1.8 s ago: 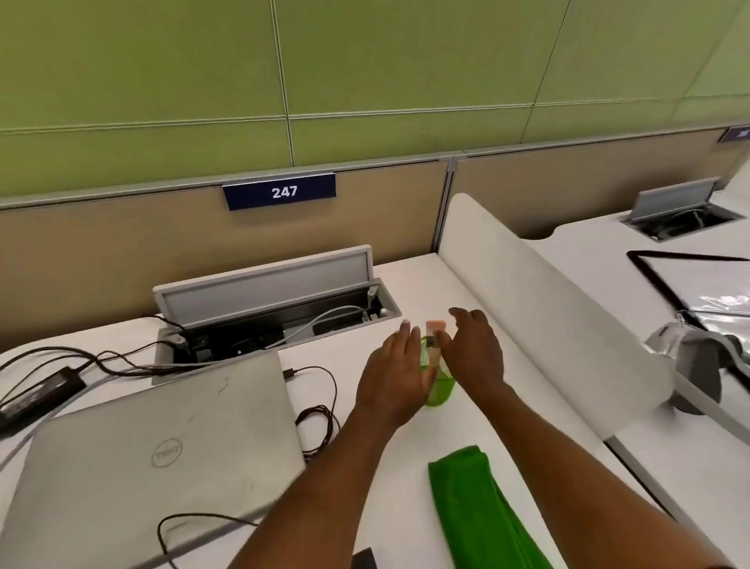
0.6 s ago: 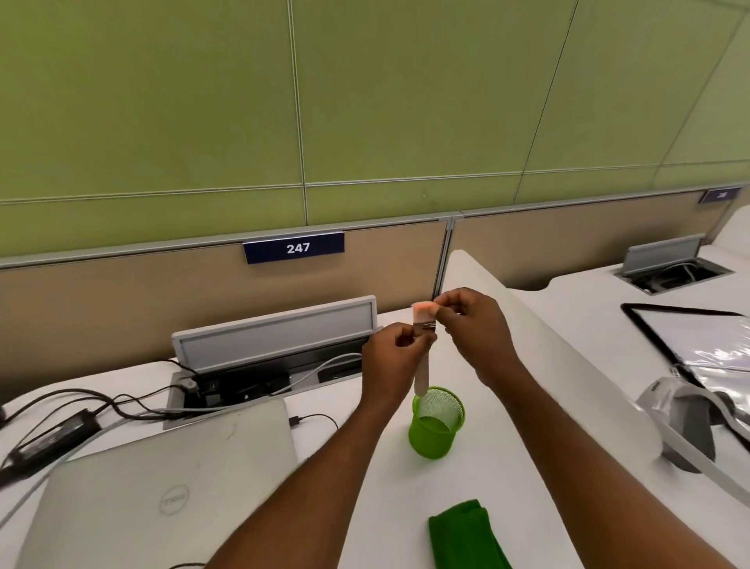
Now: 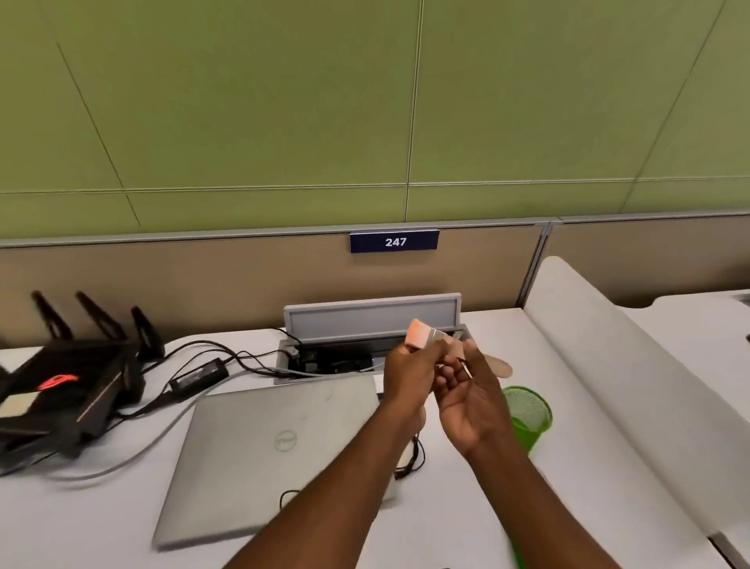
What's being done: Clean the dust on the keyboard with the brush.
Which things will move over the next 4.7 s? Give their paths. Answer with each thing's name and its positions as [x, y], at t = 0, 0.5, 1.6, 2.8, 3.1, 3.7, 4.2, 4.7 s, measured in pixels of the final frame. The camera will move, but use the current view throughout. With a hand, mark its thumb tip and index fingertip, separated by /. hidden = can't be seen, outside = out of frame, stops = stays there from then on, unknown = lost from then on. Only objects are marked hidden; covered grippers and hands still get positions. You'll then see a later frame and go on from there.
small wooden-handled paintbrush: [457, 350] [336, 452] outside outside outside outside outside outside
left hand: [446, 343]/[443, 348] [279, 451]/[270, 435] outside outside outside outside outside outside
right hand: [461, 342]/[454, 349] [345, 432]/[342, 445] outside outside outside outside outside outside

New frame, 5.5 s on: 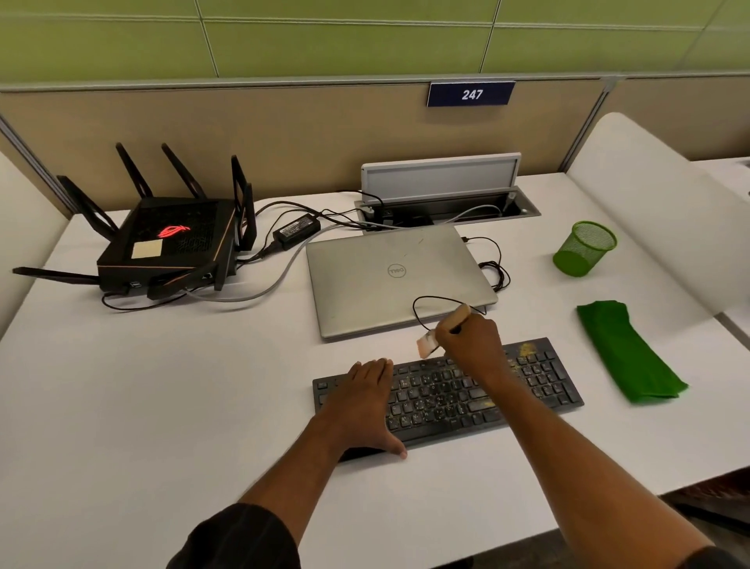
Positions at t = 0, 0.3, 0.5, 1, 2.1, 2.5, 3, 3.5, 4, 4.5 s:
small wooden-handled paintbrush: [444, 331] [469, 334] [463, 331] [481, 331] [531, 326] [536, 323] [553, 322] [566, 324] [571, 330] [565, 327]
left hand: [411, 446]/[392, 353] [413, 444]/[396, 354] [414, 443]/[397, 352] [415, 444]/[397, 352] [465, 439]/[449, 345] [481, 434]/[464, 343] [490, 433]/[473, 342] stops
right hand: [443, 326]/[444, 343] [471, 329]/[473, 346] [465, 323]/[470, 343] [485, 327]/[488, 343] [532, 331]/[531, 344] [538, 325]/[540, 337] [557, 319]/[557, 332] [567, 322]/[561, 332] [570, 329]/[566, 341] [577, 318]/[563, 339]

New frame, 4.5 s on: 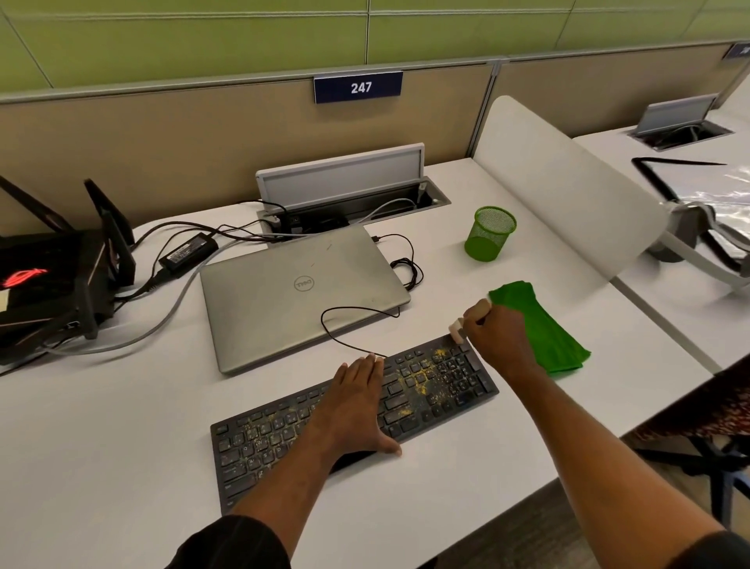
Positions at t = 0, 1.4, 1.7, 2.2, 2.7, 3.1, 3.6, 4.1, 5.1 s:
small wooden-handled paintbrush: [469, 320] [444, 331] [445, 331] [444, 331] [434, 325] [431, 327] [436, 325] [422, 331] [429, 336]
left hand: [406, 443]/[381, 350] [405, 441]/[379, 350] [404, 442]/[378, 351] [404, 441]/[379, 351] [404, 442]/[378, 352] [405, 442]/[378, 352] [405, 443]/[378, 351] [403, 444]/[374, 352] [397, 444]/[364, 355]
right hand: [478, 309]/[468, 333] [451, 327]/[443, 347] [452, 327]/[447, 344] [454, 324]/[453, 341] [439, 321]/[436, 330] [436, 322]/[432, 336] [438, 323]/[433, 333] [422, 329]/[419, 334] [432, 335]/[426, 344]

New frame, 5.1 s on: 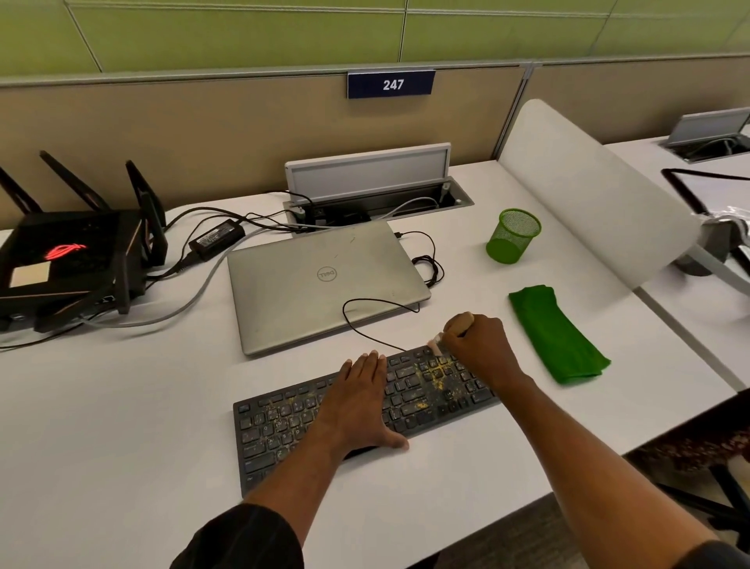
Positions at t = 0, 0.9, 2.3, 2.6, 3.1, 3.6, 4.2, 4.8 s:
small wooden-handled paintbrush: [450, 332] [432, 330] [409, 337] [407, 336] [402, 340] [402, 342] [389, 348] [389, 341]
left hand: [412, 436]/[383, 347] [407, 438]/[376, 349] [402, 438]/[371, 350] [397, 440]/[367, 352] [396, 442]/[365, 354] [397, 442]/[364, 354] [384, 446]/[351, 356] [384, 445]/[348, 356]
right hand: [453, 331]/[447, 339] [429, 330]/[426, 336] [408, 339]/[406, 349] [405, 336]/[403, 342] [401, 339]/[397, 347] [400, 341]/[397, 348] [385, 349]/[385, 358] [385, 342]/[384, 348]

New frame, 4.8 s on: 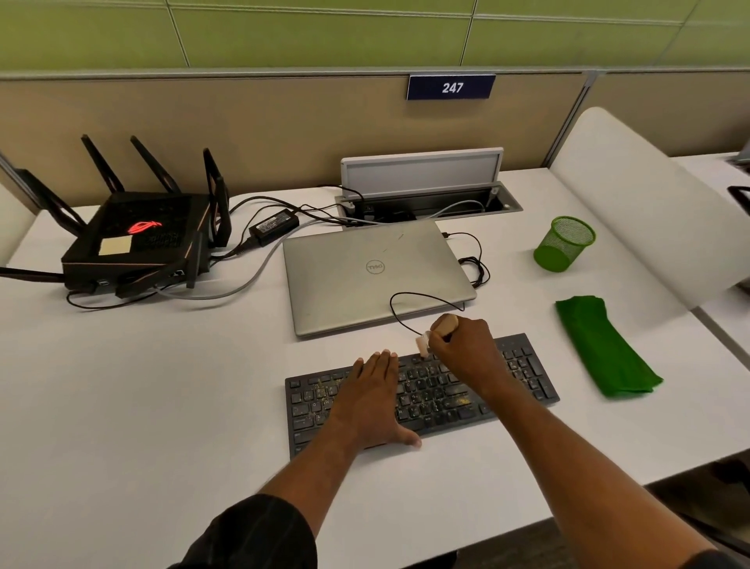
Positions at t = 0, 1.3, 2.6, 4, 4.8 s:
small wooden-handled paintbrush: [437, 334] [421, 343] [404, 339] [381, 345] [376, 344]
left hand: [425, 434]/[394, 346] [412, 434]/[380, 347] [396, 443]/[365, 350] [375, 447]/[346, 354] [371, 449]/[340, 357]
right hand: [433, 335]/[432, 341] [416, 344]/[415, 352] [399, 340]/[397, 345] [374, 347]/[371, 348] [373, 344]/[369, 347]

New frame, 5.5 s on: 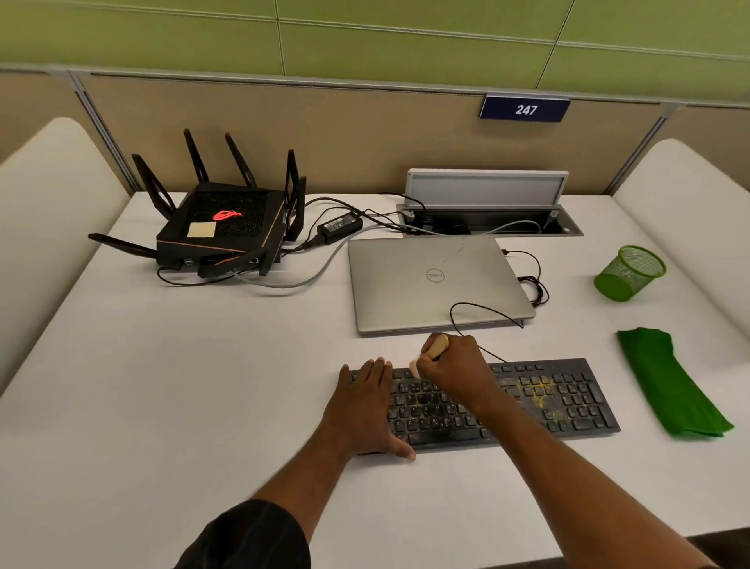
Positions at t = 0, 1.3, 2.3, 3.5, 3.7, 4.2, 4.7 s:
small wooden-handled paintbrush: [429, 354] [414, 349] [403, 349] [388, 354] [389, 353] [378, 354] [377, 352]
left hand: [417, 450]/[389, 359] [413, 447]/[382, 357] [403, 449]/[371, 357] [396, 450]/[365, 355] [392, 453]/[361, 354] [390, 451]/[355, 353] [388, 456]/[356, 350]
right hand: [423, 358]/[423, 363] [409, 352]/[407, 357] [397, 352]/[395, 357] [383, 357]/[382, 362] [383, 357]/[383, 363] [374, 361]/[372, 367] [370, 354]/[367, 358]

